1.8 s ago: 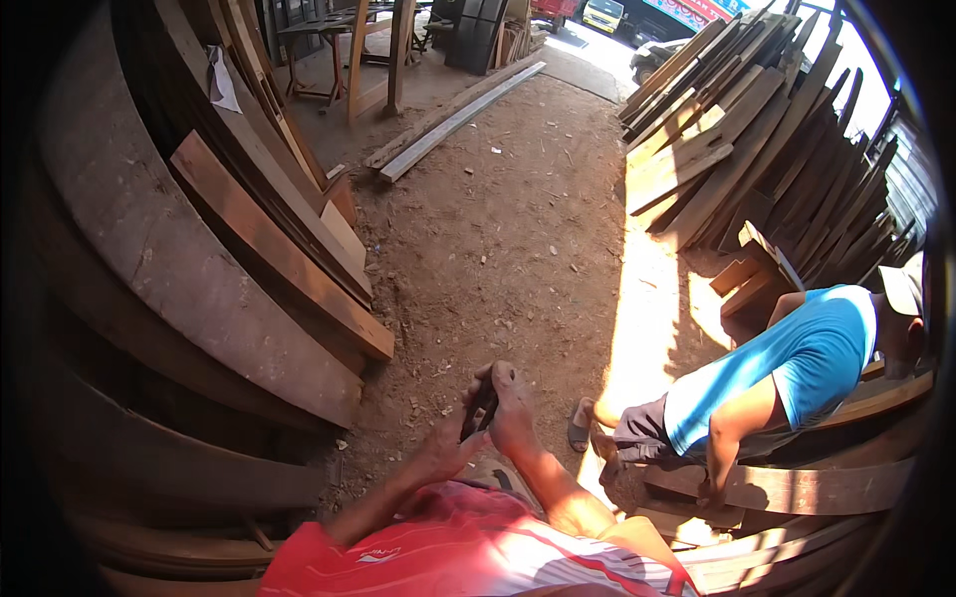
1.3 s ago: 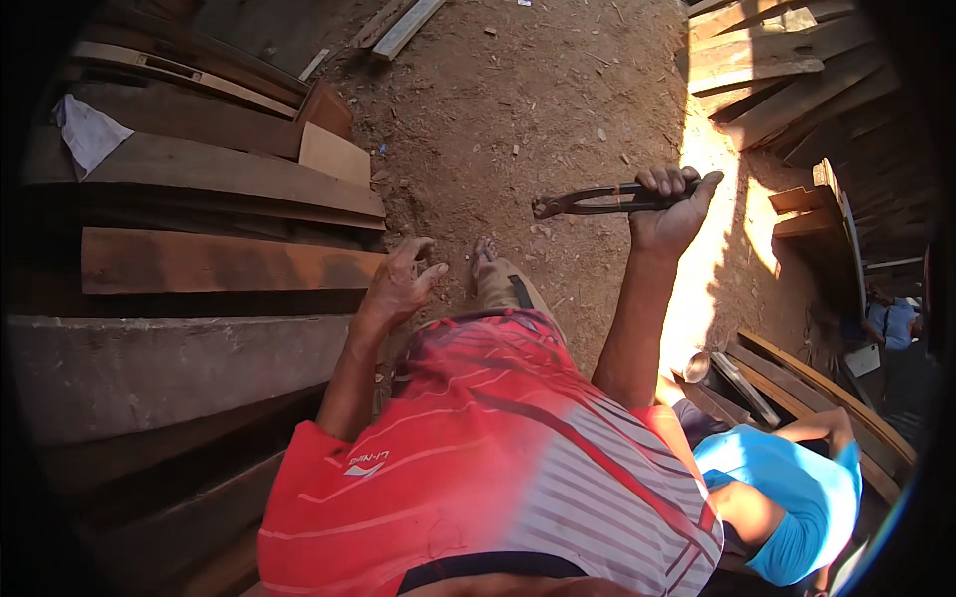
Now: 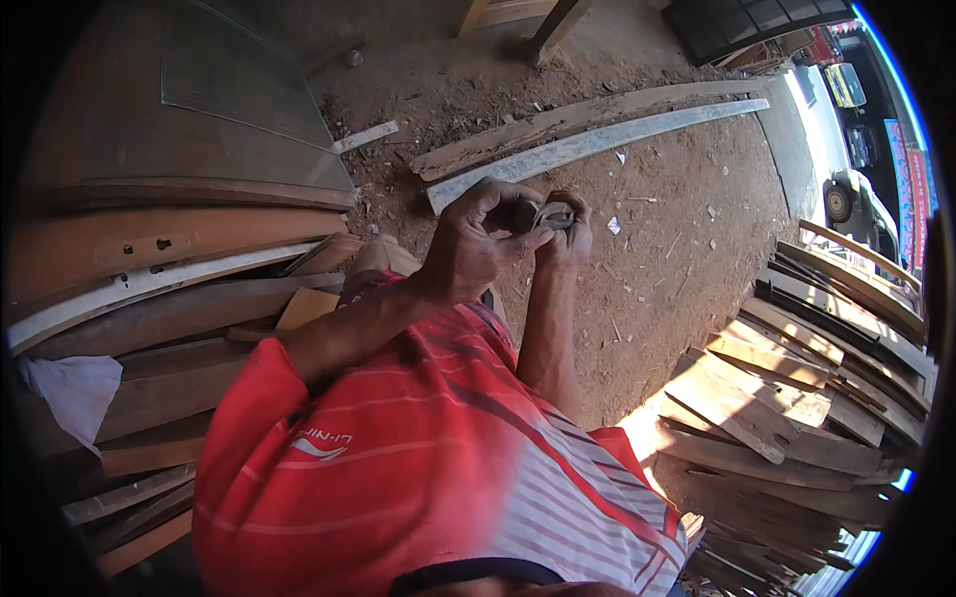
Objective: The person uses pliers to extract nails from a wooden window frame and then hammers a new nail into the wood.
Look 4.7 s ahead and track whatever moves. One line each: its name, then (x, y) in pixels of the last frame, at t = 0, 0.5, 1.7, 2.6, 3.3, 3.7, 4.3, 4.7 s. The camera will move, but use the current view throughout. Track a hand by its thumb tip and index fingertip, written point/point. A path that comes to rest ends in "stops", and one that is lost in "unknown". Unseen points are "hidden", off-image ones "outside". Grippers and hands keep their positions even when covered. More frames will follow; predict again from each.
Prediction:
black-handled pincer pliers: (554, 218) (546, 64) outside outside hidden hidden hidden hidden
left hand: (544, 236)/(535, 200) (564, 39)/(549, 16) outside unknown
right hand: (589, 200)/(582, 201) (547, 79)/(529, 69) outside outside unknown

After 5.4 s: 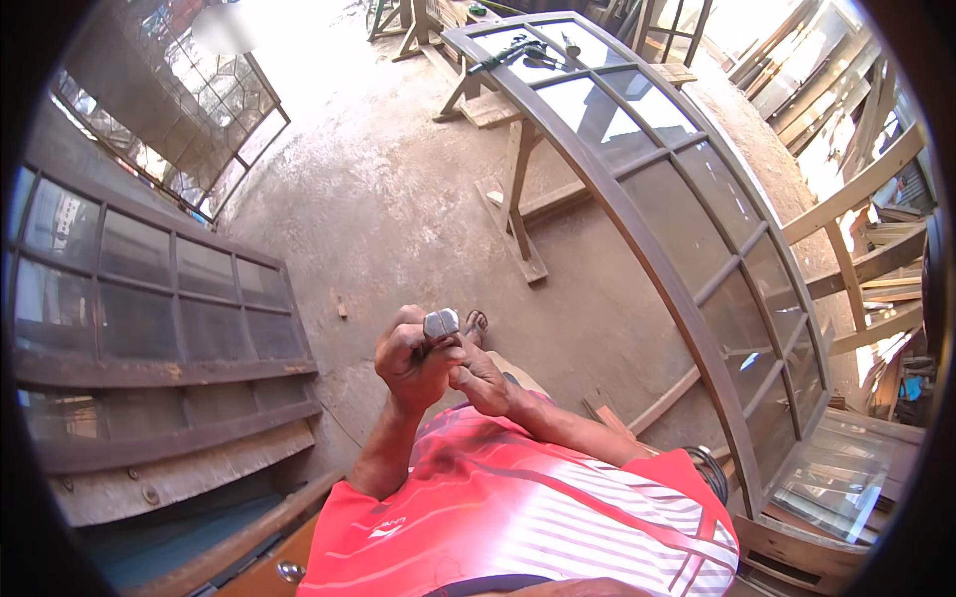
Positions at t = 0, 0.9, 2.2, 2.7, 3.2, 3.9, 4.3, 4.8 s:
black-handled pincer pliers: (438, 331) (358, 90) outside outside outside outside outside outside
left hand: (467, 339)/(434, 344) (383, 94)/(391, 80) outside outside outside/(516, 3) outside/(527, 6) outside/(516, 3) outside/(516, 5)
right hand: (446, 370)/(425, 346) (378, 134)/(376, 131) outside outside outside outside outside outside

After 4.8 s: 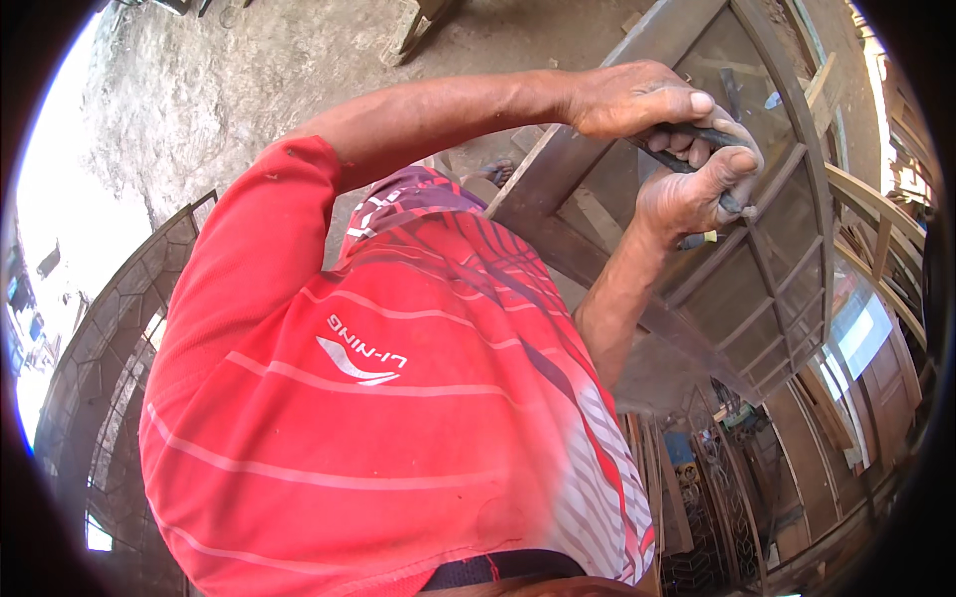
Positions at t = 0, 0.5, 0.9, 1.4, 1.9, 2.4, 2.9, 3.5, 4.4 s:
black-handled pincer pliers: (672, 149) (659, 142) (663, 149) (669, 128) (654, 79) (668, 86) (656, 117) (665, 132) (660, 125)
left hand: (704, 96)/(679, 144) (639, 168)/(671, 116) (651, 173)/(658, 124) (658, 150)/(646, 111) (661, 122)/(648, 91) (671, 89)/(663, 80) (665, 112)/(659, 110) (645, 132)/(668, 130) (648, 116)/(651, 111)
right hand: (751, 161)/(711, 121) (749, 160)/(713, 123) (753, 164)/(708, 122) (731, 128)/(681, 99) (624, 119)/(630, 99) (832, 138)/(749, 57) (783, 190)/(746, 118) (786, 192)/(733, 121) (787, 171)/(754, 110)

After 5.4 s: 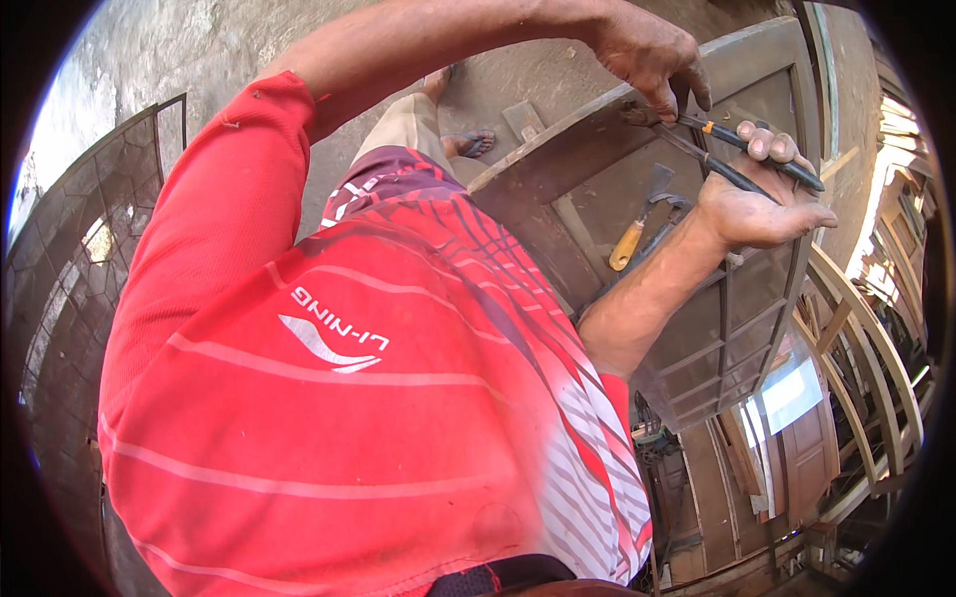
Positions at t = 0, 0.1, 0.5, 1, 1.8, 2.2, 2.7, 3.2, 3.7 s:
black-handled pincer pliers: (705, 142) (711, 139) (710, 112) (700, 60) (707, 139) (709, 152) (709, 154) (727, 145) (715, 154)
left hand: (668, 114)/(696, 119) (664, 116)/(693, 117) (687, 145)/(687, 130) (716, 96)/(706, 93) (720, 154)/(713, 147) (713, 169)/(710, 164) (685, 150)/(686, 153) (754, 150)/(748, 151) (741, 149)/(744, 160)
right hand: (838, 245)/(790, 154) (844, 232)/(796, 146) (856, 172)/(797, 96) outside/(745, 6) (840, 241)/(796, 157) (833, 248)/(800, 165) (826, 252)/(802, 154) (852, 249)/(825, 159) (833, 257)/(821, 173)

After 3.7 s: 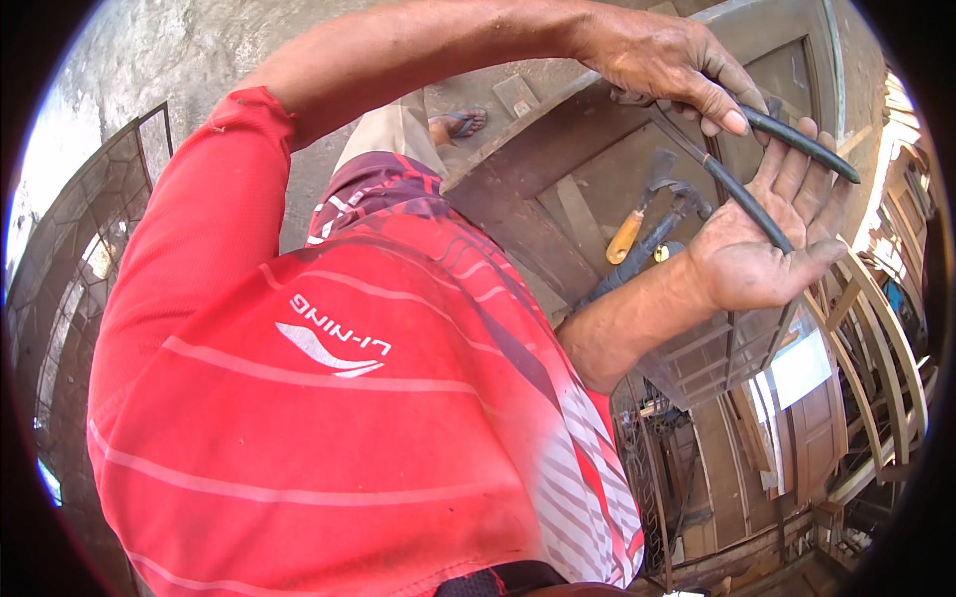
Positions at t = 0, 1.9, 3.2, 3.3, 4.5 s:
black-handled pincer pliers: (723, 137) (718, 104) (721, 142) (721, 141) (700, 117)
left hand: (754, 134)/(756, 144) (719, 134)/(726, 117) (752, 131)/(744, 117) (752, 131)/(745, 119) (705, 122)/(719, 101)
right hand: (855, 265)/(843, 162) (835, 233)/(801, 30) (798, 185)/(866, 183) (795, 184)/(865, 183) (752, 133)/(851, 123)

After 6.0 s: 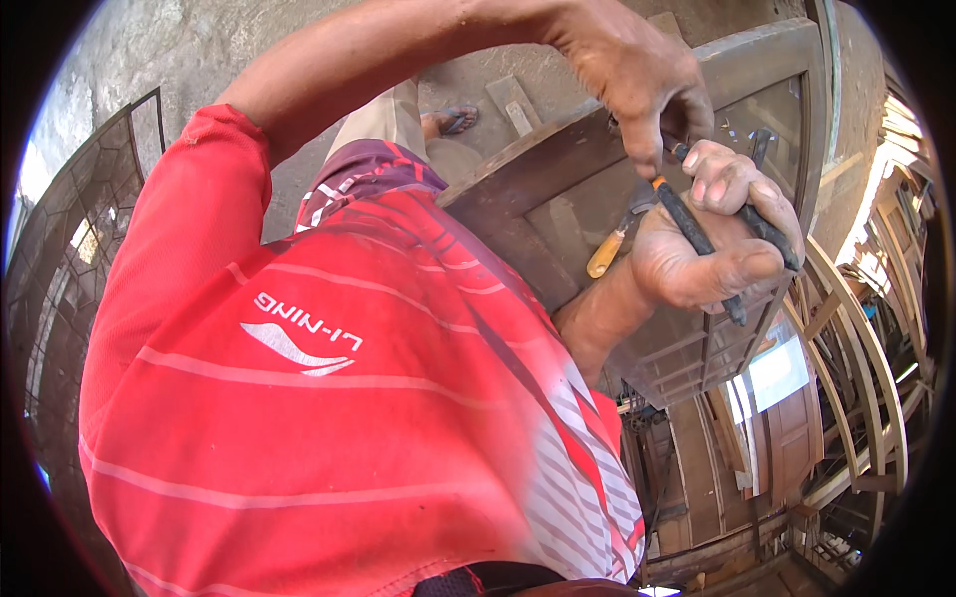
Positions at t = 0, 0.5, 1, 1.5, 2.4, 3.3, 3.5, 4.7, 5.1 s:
black-handled pincer pliers: (675, 176) (714, 244) (716, 243) (699, 174) (684, 159) (674, 164) (663, 164) (656, 196) (698, 199)
left hand: (668, 174)/(679, 158) (654, 220)/(681, 204) (668, 205)/(690, 186) (687, 207)/(695, 160) (704, 142)/(692, 108) (682, 160)/(695, 144) (661, 148)/(686, 136) (640, 165)/(658, 151) (662, 205)/(686, 187)
right hand: (777, 279)/(763, 188) (718, 374)/(740, 233) (710, 374)/(753, 229) (837, 253)/(811, 179) (773, 237)/(843, 209) (743, 219)/(841, 191) (709, 212)/(838, 168) (749, 364)/(723, 197) (798, 362)/(727, 216)

